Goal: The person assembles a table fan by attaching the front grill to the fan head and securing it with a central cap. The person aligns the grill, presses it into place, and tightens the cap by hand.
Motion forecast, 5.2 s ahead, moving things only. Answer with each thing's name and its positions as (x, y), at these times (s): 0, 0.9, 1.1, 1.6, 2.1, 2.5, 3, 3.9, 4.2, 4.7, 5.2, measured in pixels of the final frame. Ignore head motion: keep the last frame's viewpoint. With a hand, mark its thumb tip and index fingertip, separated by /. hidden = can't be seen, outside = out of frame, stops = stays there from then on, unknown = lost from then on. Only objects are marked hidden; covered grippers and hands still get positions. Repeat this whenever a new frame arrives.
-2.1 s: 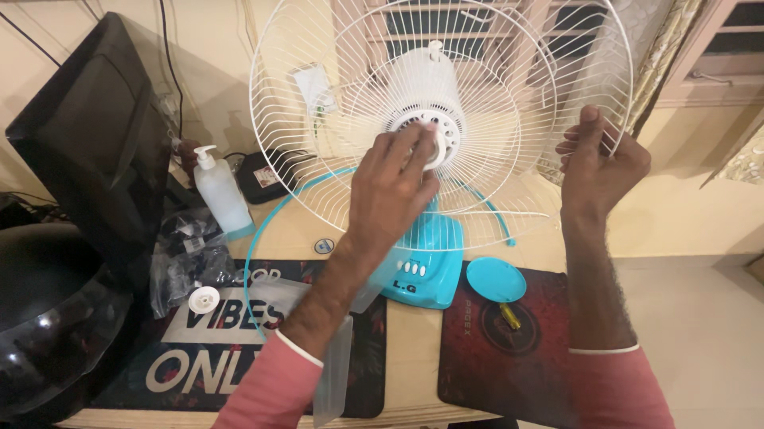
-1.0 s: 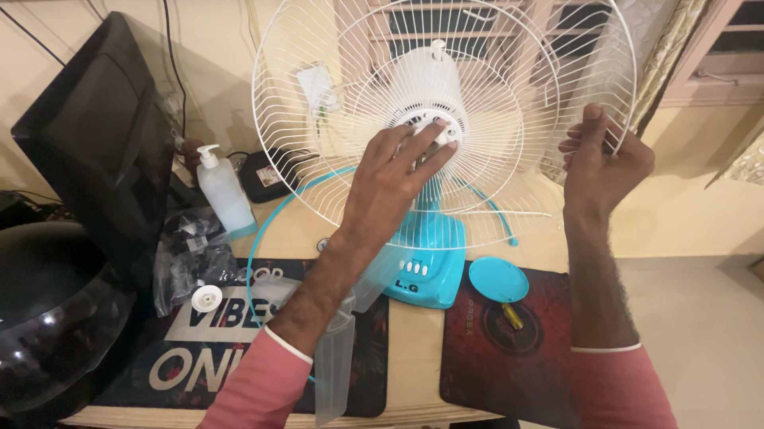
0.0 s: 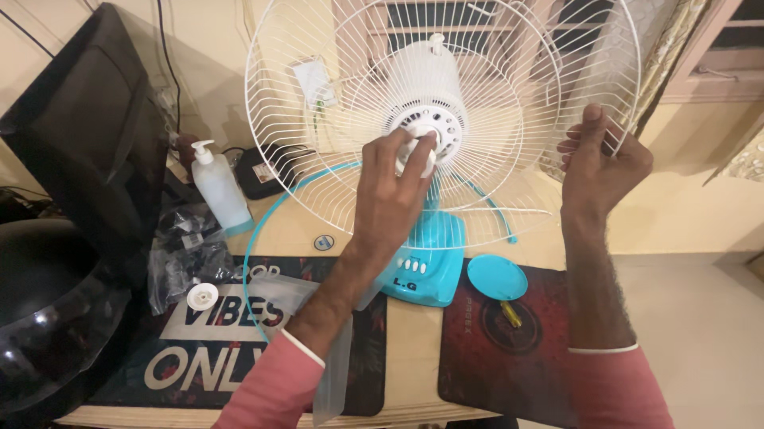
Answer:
white wire fan grill: (442, 105) (440, 105) (441, 104) (439, 100) (452, 96) (450, 89) (442, 93) (443, 97) (434, 93) (445, 92) (442, 93)
white plastic locking ring nut: (418, 156) (427, 145) (428, 144) (428, 143) (430, 143) (418, 128) (409, 129) (409, 134) (399, 132) (413, 133) (411, 131)
table fan body with white motor and teal base: (425, 83) (425, 83) (425, 83) (425, 83) (429, 76) (428, 69) (426, 70) (415, 73) (409, 70) (421, 73) (417, 71)
left hand: (430, 171)/(433, 133) (461, 171)/(418, 124) (468, 164)/(419, 128) (464, 168)/(423, 121) (468, 163)/(423, 119) (455, 156)/(415, 100) (443, 157)/(409, 103) (431, 158)/(399, 107) (422, 151)/(390, 102) (433, 152)/(404, 102) (427, 153)/(399, 107)
right hand: (596, 105)/(577, 119) (594, 105)/(578, 118) (594, 105)/(577, 117) (588, 110)/(573, 121) (619, 86)/(555, 98) (594, 86)/(537, 98) (594, 89)/(537, 101) (573, 91)/(521, 102) (559, 86)/(510, 96) (549, 88)/(504, 96) (552, 91)/(508, 97)

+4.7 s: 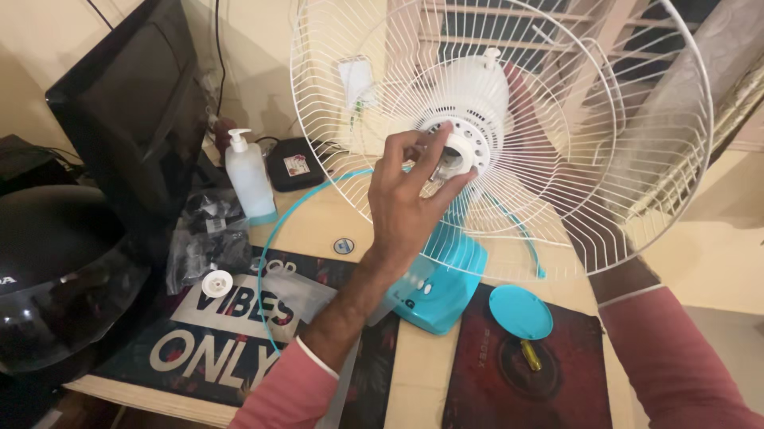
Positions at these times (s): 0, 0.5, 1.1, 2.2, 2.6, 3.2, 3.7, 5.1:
left hand: (472, 178)/(450, 124) (465, 178)/(443, 128) (445, 173)/(475, 141) (449, 174)/(473, 134) (470, 170)/(432, 141) (453, 170)/(473, 125) (462, 177)/(433, 133) (431, 160)/(441, 128)
right hand: (605, 126)/(554, 128) (609, 130)/(558, 129) (603, 132)/(556, 129) (614, 132)/(570, 125) (611, 131)/(567, 123) (607, 135)/(567, 124) (605, 134)/(568, 122) (596, 135)/(565, 117)

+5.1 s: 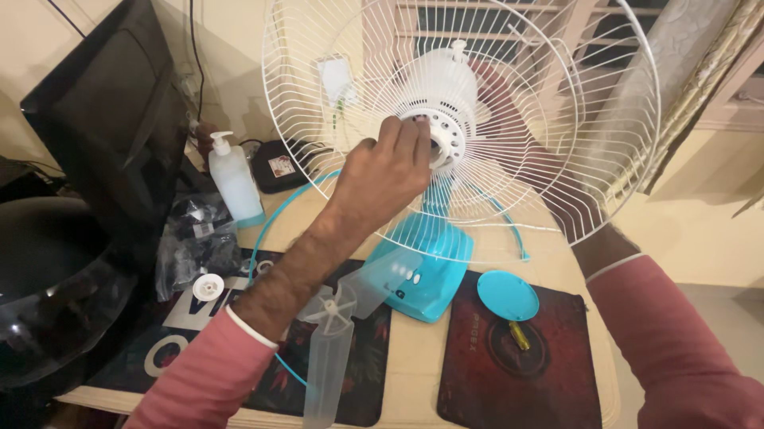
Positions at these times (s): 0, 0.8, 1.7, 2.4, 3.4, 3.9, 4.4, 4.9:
white wire fan grill: (460, 112) (456, 113) (463, 111) (452, 106) (453, 111) (452, 122) (455, 120) (444, 126)
white plastic locking ring nut: (432, 145) (429, 144) (435, 140) (428, 142) (427, 156) (414, 162) stops
left hand: (407, 152)/(415, 120) (445, 162)/(402, 156) (455, 159)/(413, 136) (404, 125)/(430, 183) (410, 142)/(431, 158) (438, 156)/(428, 166) (450, 177)/(428, 160) (447, 176)/(411, 133)
right hand: (565, 120)/(536, 105) (563, 121)/(537, 103) (561, 122)/(538, 100) (577, 107)/(557, 81) (578, 93)/(562, 62) (563, 103)/(548, 72) (545, 113)/(535, 79) (532, 122)/(523, 87)

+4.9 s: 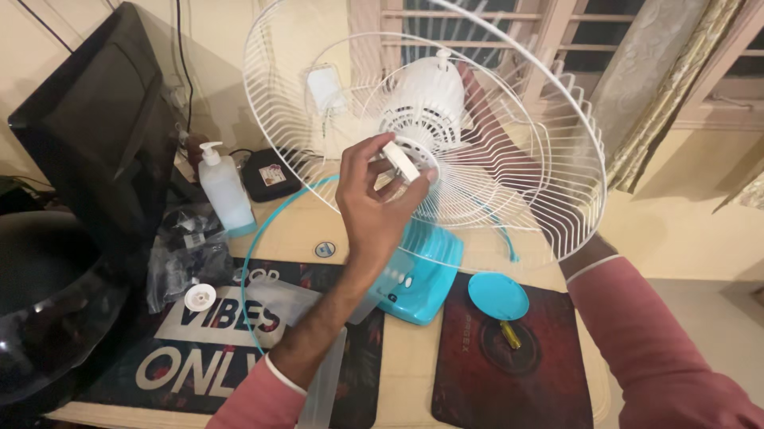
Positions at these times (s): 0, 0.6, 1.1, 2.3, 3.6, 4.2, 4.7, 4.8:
white wire fan grill: (425, 129) (429, 155) (421, 151) (434, 125) stops
left hand: (430, 177)/(392, 136) (415, 181)/(383, 141) (420, 182)/(383, 141) (420, 177)/(387, 132) (440, 177)/(390, 141) (437, 178)/(396, 144) (429, 182)/(414, 143) (430, 183)/(414, 145)
right hand: (510, 123)/(502, 89) (496, 134)/(492, 96) (504, 230)/(516, 207) (547, 172)/(553, 165) (540, 175)/(546, 166) (541, 174)/(548, 170) (543, 177)/(551, 169) (544, 182)/(570, 164)

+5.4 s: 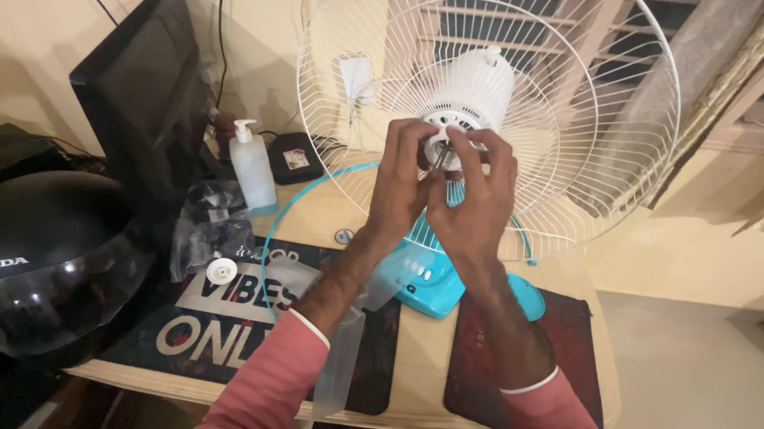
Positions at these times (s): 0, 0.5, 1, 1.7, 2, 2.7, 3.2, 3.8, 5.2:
white wire fan grill: (482, 114) (478, 120) (488, 107) (468, 111) (462, 114) (470, 127) (474, 119) (479, 118) (493, 117)
white plastic locking ring nut: (445, 150) (444, 152) (456, 143) (451, 145) (454, 145) (465, 156) stops
left hand: (436, 169)/(433, 128) (410, 182)/(420, 137) (347, 172)/(355, 159) (374, 158)/(423, 157) (402, 175)/(439, 171) (413, 191)/(447, 185) (353, 137)/(406, 136) (338, 101)/(406, 120) (413, 8)/outside
right hand: (441, 175)/(451, 128) (429, 165)/(454, 131) (442, 160)/(455, 122) (430, 152)/(466, 128) (433, 153)/(470, 126) (446, 164)/(479, 137) (442, 164)/(479, 139) (442, 157)/(481, 131) (435, 156)/(475, 143)

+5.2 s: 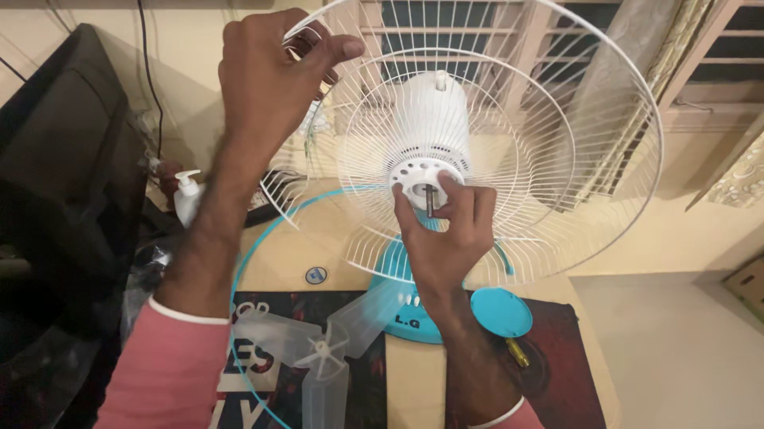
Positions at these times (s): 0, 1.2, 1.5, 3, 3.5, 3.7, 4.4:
white wire fan grill: (454, 148) (443, 143) (442, 145) (435, 146) stops
left hand: (353, 46)/(334, 36) (340, 26)/(320, 37) (342, 26)/(313, 47) (337, 22)/(311, 41) (331, 24)/(314, 43) stops
right hand: (400, 192)/(440, 176) (396, 175)/(446, 200) (384, 206)/(442, 227) (397, 192)/(436, 168) (396, 192)/(430, 164) (395, 192)/(430, 168) (385, 196)/(445, 172)

